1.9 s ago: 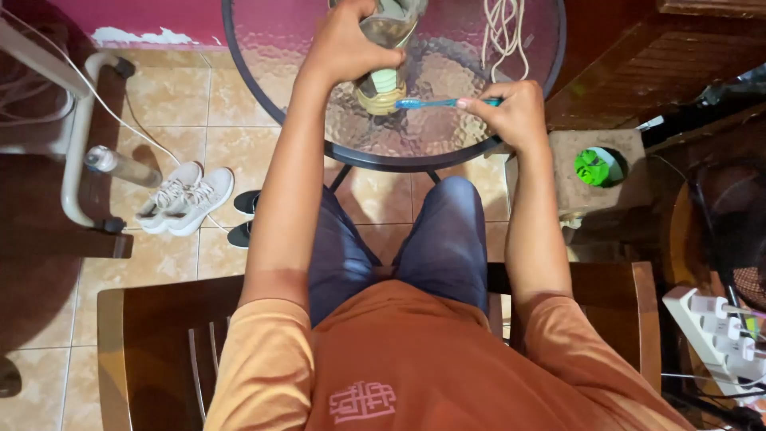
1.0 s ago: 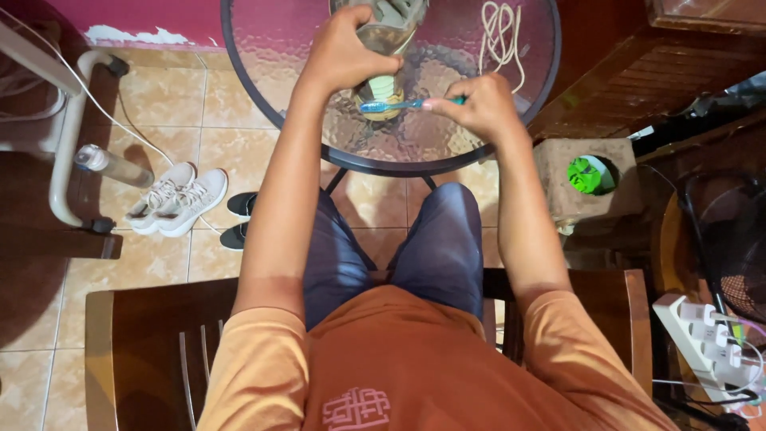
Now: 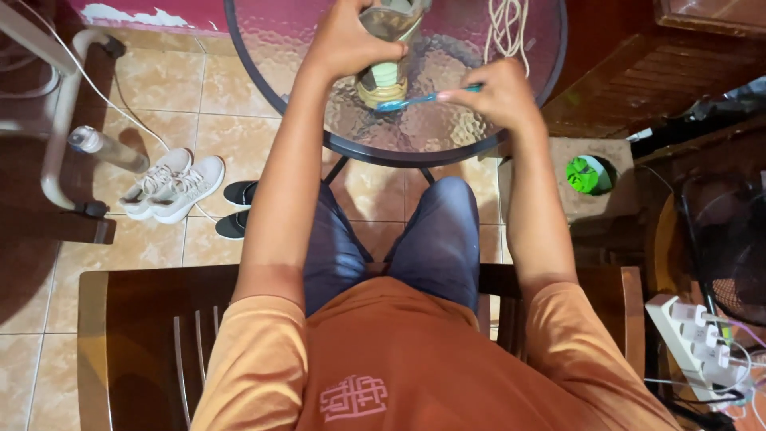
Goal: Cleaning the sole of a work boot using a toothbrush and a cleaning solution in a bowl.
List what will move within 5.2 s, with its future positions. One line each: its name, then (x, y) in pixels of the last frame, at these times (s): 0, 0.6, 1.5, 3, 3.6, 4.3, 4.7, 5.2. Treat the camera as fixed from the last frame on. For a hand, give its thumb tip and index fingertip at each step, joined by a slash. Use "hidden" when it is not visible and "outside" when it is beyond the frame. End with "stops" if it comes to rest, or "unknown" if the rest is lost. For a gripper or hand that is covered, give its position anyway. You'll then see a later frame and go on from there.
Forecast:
brown work boot with yellow sole: (390, 34) (382, 22) outside outside outside outside outside (358, 2)
blue toothbrush: (427, 98) (413, 102) (403, 51) (414, 31) (401, 58) (403, 56) (394, 56) (388, 62)
left hand: (401, 49)/(387, 8) (393, 46)/outside (325, 20)/(329, 5) (311, 11)/outside (312, 12)/outside (316, 10)/outside outside (332, 20)/outside
right hand: (437, 98)/(457, 103) (422, 101)/(441, 110) (423, 67)/(450, 103) (427, 61)/(431, 80) (413, 83)/(410, 98) (420, 79)/(422, 95) (412, 78)/(413, 88) (404, 85)/(402, 95)

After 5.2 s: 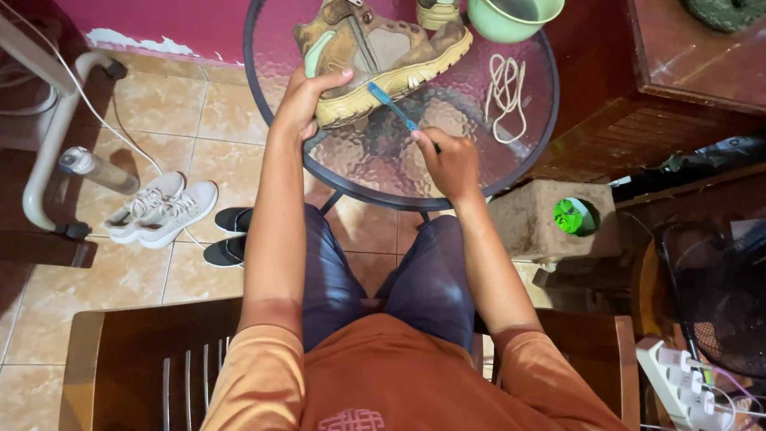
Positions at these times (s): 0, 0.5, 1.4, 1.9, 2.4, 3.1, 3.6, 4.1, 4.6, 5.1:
brown work boot with yellow sole: (377, 60) (380, 59) (384, 66) (385, 69) (386, 68) (386, 71) (389, 80) stops
blue toothbrush: (401, 114) (401, 115) (386, 128) (372, 116) (382, 128) (393, 79) (386, 100) (380, 124) (403, 124) (382, 118)
left hand: (352, 75)/(346, 54) (352, 75)/(350, 63) (319, 49)/(321, 44) (319, 54)/(317, 41) (320, 55)/(314, 41) (321, 60)/(305, 51) (317, 61)/(330, 48) (321, 63)/(329, 49) (322, 66)/(328, 51) (320, 59)/(316, 47)
right hand: (416, 136)/(412, 143) (415, 136)/(414, 141) (402, 146)/(399, 144) (389, 134)/(387, 140) (403, 147)/(396, 147) (411, 100)/(409, 102) (403, 118)/(408, 121) (396, 133)/(403, 146) (421, 129)/(428, 133) (395, 125)/(402, 125)

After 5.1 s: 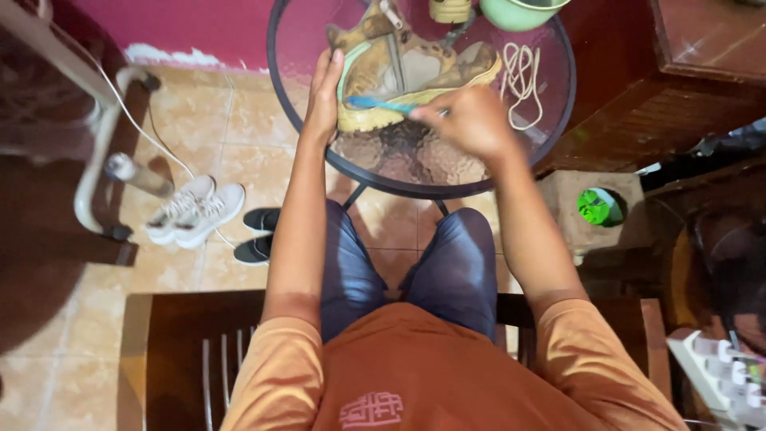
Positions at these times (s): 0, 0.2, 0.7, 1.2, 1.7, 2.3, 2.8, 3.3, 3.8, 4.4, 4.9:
brown work boot with yellow sole: (407, 72) (407, 72) (409, 65) (404, 67) (406, 74) (411, 78) (405, 73) (404, 66) (405, 65) (404, 66) (397, 59)
blue toothbrush: (397, 108) (413, 72) (402, 70) (391, 58) (428, 57) (425, 104) (418, 115) (416, 109) (422, 118) (407, 119) (427, 131)
left hand: (338, 55)/(333, 45) (337, 54)/(348, 50) (354, 66)/(346, 43) (366, 78)/(341, 41) (366, 86)/(336, 46) (369, 82)/(334, 36) (364, 72)/(334, 42) (364, 69)/(350, 44) (363, 71)/(352, 42) (363, 69)/(353, 42) (357, 64)/(348, 40)
right hand: (410, 113)/(417, 113) (427, 85)/(431, 87) (419, 86)/(419, 93) (404, 80)/(412, 88) (439, 79)/(441, 90) (438, 135)/(440, 152) (428, 144)/(430, 150) (427, 130)/(434, 156) (436, 137)/(442, 141) (417, 127)/(442, 154) (443, 136)/(453, 157)

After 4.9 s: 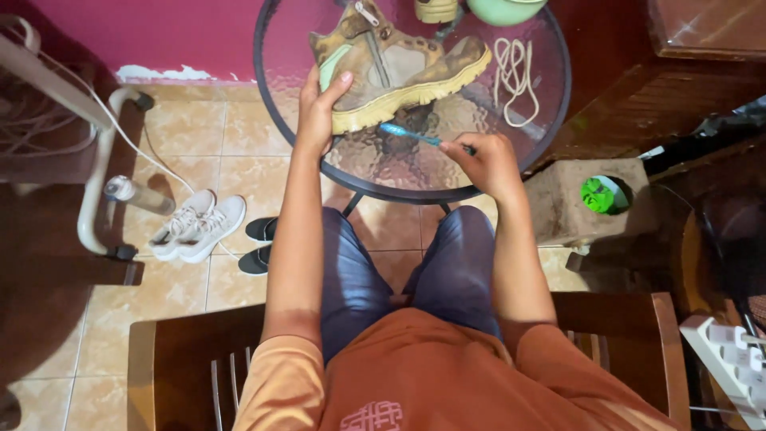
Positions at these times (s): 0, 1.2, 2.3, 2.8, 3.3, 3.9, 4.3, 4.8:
blue toothbrush: (426, 139) (399, 142) (413, 122) (448, 110) (440, 111) (466, 95) (482, 93) (482, 85)
right hand: (443, 143)/(454, 163) (425, 163)/(410, 142) (429, 130)/(425, 138) (465, 121)/(463, 121) (456, 129)/(455, 127) (480, 118)/(474, 123) (494, 115)/(485, 119) (497, 104)/(490, 119)

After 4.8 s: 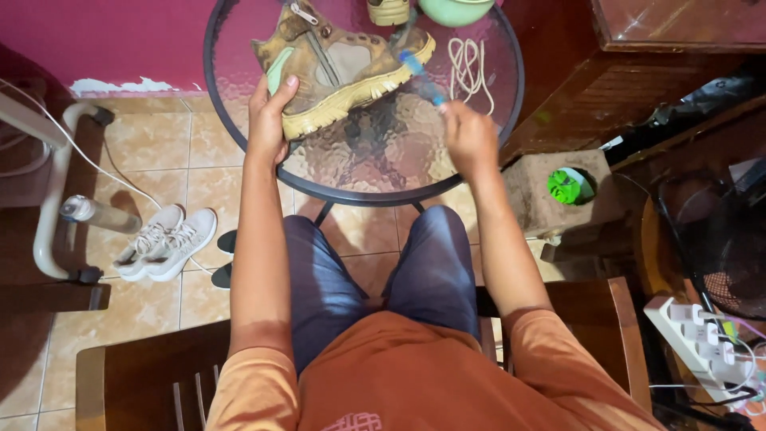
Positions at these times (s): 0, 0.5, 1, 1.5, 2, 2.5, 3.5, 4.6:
brown work boot with yellow sole: (339, 67) (342, 70) (340, 72) (339, 72) (338, 74) (348, 80) (339, 66) (354, 81)
blue toothbrush: (431, 89) (428, 94) (453, 68) (446, 75) (435, 98) (459, 94) (433, 93) (457, 77)
left hand: (295, 80)/(289, 59) (297, 82)/(290, 61) (296, 83)/(290, 62) (294, 80)/(281, 62) (295, 85)/(287, 64) (304, 92)/(294, 63) (301, 81)/(275, 63) (319, 96)/(292, 60)
right hand: (446, 107)/(442, 121) (442, 113)/(455, 139) (463, 88)/(461, 101) (450, 96)/(449, 104) (451, 124)/(441, 123) (476, 103)/(476, 106) (443, 111)/(438, 111) (461, 99)/(455, 99)

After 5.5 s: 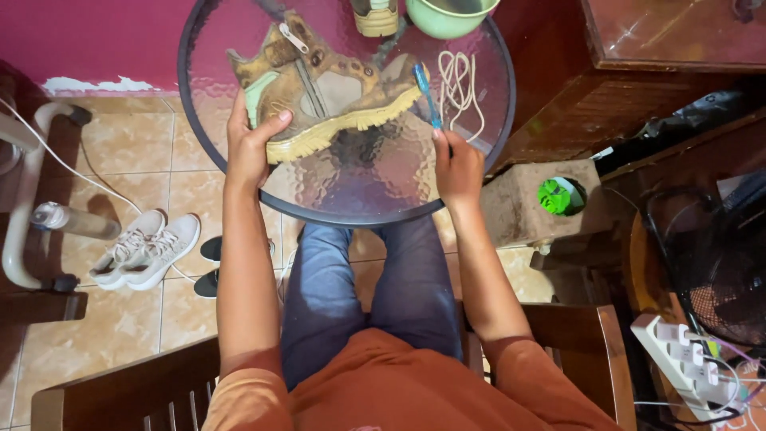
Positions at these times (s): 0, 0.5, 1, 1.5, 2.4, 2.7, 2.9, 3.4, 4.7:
brown work boot with yellow sole: (323, 93) (327, 100) (324, 97) (323, 96) (320, 89) (319, 88) (319, 90) (316, 86) (314, 80)
blue toothbrush: (432, 108) (436, 103) (426, 114) (430, 99) (413, 111) (414, 116) (433, 96) (419, 114) (385, 127)
left hand: (290, 113)/(259, 72) (296, 117)/(262, 73) (289, 118)/(266, 79) (290, 116)/(255, 71) (287, 110)/(253, 70) (285, 108)/(256, 71) (287, 108)/(257, 72) (281, 103)/(254, 70) (280, 99)/(253, 69)
right hand: (437, 134)/(435, 147) (445, 123)/(444, 132) (442, 137)/(434, 135) (441, 118)/(447, 130) (421, 140)/(422, 147) (420, 141)/(421, 153) (435, 121)/(431, 131) (425, 142)/(428, 154) (397, 149)/(400, 158)

